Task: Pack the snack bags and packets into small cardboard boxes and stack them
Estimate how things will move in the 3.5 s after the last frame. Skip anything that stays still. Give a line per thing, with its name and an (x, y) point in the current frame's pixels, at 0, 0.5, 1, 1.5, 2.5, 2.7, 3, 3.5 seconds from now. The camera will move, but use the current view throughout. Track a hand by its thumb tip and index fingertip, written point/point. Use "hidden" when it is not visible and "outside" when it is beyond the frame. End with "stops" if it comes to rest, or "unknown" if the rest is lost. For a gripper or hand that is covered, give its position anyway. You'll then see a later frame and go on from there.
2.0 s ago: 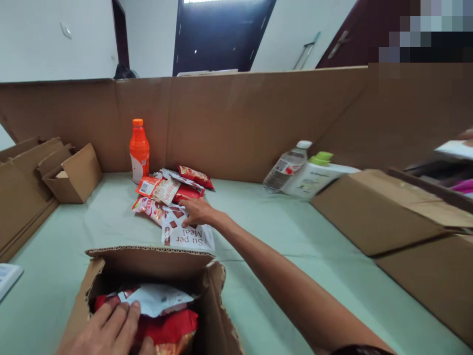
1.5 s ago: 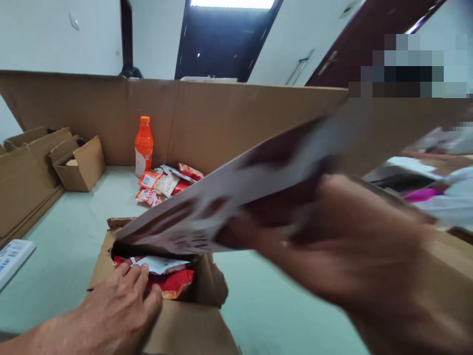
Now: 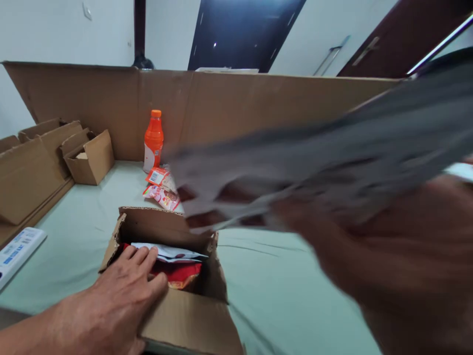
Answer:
small cardboard box with taped flaps: (170, 276) (165, 282) (158, 260) (163, 263) (315, 237) (326, 207) (335, 200) (313, 213)
white Super Meal packet: (310, 173) (147, 244) (162, 245) hidden hidden hidden hidden hidden
white snack packet: (174, 259) (168, 260) (160, 262) hidden hidden hidden hidden hidden
left hand: (137, 334)/(161, 290) (139, 336)/(161, 300) (121, 275)/(126, 244) (123, 261)/(136, 241) (207, 261)/(214, 237) (194, 266)/(205, 249) (195, 270)/(204, 254) (228, 287)/(220, 252)
right hand: (261, 205)/(260, 194) (165, 254)/(163, 254) (216, 278)/(194, 268) (194, 326)/(182, 256) (346, 255)/(346, 239) (344, 221)/(350, 214) (352, 213)/(382, 206) (229, 192)/(229, 192)

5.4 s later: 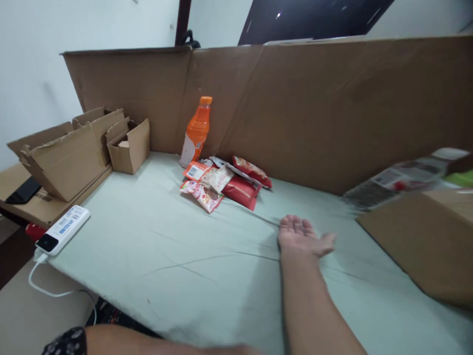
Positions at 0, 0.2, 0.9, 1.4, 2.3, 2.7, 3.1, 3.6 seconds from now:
small brown cardboard box: (129, 146) (129, 146) (132, 144) (140, 166) (211, 267) (222, 258) (222, 255) (229, 279)
orange-edged clear snack bag: (208, 176) (208, 176) (208, 176) (208, 176) (208, 176) (205, 171) (212, 162) (351, 197)

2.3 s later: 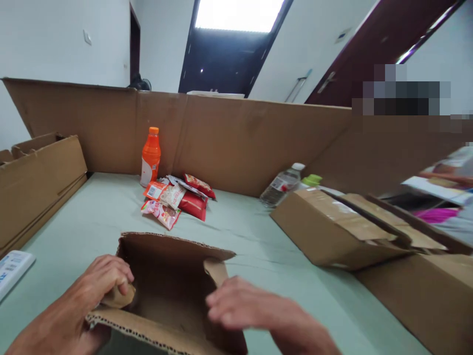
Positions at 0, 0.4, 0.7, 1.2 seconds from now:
small brown cardboard box: (170, 296) (183, 281) (182, 279) (186, 305)
orange-edged clear snack bag: (164, 193) (163, 193) (167, 185) (236, 226)
left hand: (105, 323)/(128, 303) (130, 306)/(136, 287) (131, 313)/(133, 313) (134, 322)/(143, 319)
right hand: (267, 315)/(233, 289) (179, 205)/(173, 196) (172, 185)/(173, 186) (278, 201)/(263, 197)

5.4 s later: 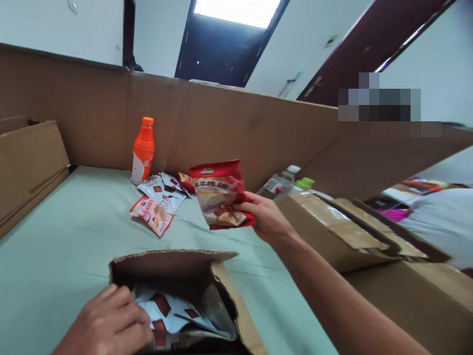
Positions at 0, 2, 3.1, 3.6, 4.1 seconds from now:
small brown cardboard box: (181, 304) (185, 322) (183, 309) (168, 296) outside
large red snack bag: (220, 195) (205, 234) stops
white packet with brown squares: (174, 314) hidden (179, 289) hidden hidden
left hand: (144, 335)/(146, 342) outside (114, 316)/(96, 267) (106, 308)/(128, 281) unknown

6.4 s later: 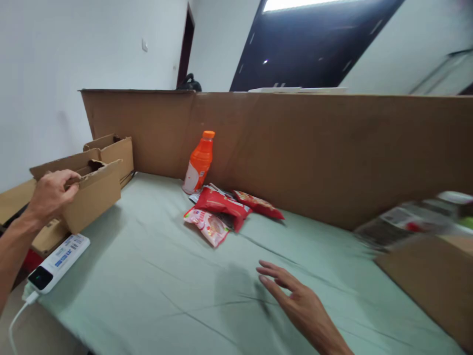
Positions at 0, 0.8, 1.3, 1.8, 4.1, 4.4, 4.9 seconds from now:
cardboard box with torn flaps: (85, 192) (278, 291) (279, 324) outside (273, 329) (282, 350) (256, 312)
large red snack bag: (222, 205) (222, 205) (263, 188) (265, 270) (237, 333) stops
white packet with brown squares: (219, 194) (219, 194) (219, 194) (219, 194) (308, 237) (204, 285) (214, 296)
left hand: (84, 180)/(82, 181) (163, 302)/(185, 307) unknown
right hand: (258, 274)/(252, 271) (283, 245)/(260, 247) (258, 188)/(252, 188) (302, 294)/(270, 291) (384, 284)/(365, 279) (251, 315)/(248, 327) (252, 218)/(238, 213)

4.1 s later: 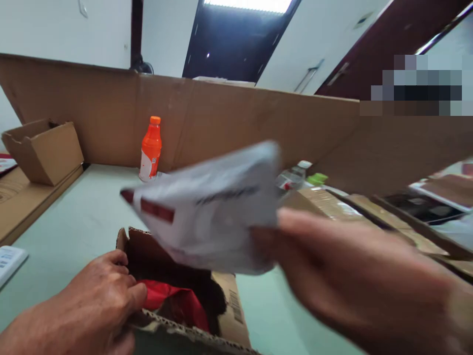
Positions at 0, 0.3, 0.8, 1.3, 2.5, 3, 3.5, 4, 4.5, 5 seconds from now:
cardboard box with torn flaps: (181, 301) (184, 309) (181, 286) hidden (177, 299) (183, 297) (195, 283) (296, 230) (309, 218) (309, 218)
pink snack packet: (161, 207) (161, 207) (161, 207) (166, 204) (168, 283) hidden hidden hidden hidden hidden
white packet with brown squares: (211, 212) (150, 272) (158, 278) (158, 278) (158, 278) hidden hidden hidden hidden hidden
left hand: (120, 321)/(136, 327) (123, 326)/(132, 339) (132, 305)/(136, 316) unknown
right hand: (251, 239)/(239, 239) (186, 285)/(184, 296) (186, 201)/(178, 198) (165, 200)/(165, 200) (229, 260)/(218, 246) outside/(207, 295) (237, 350)/(219, 285) (305, 247)/(318, 230) (273, 255)/(277, 241) (162, 255)/(158, 239)

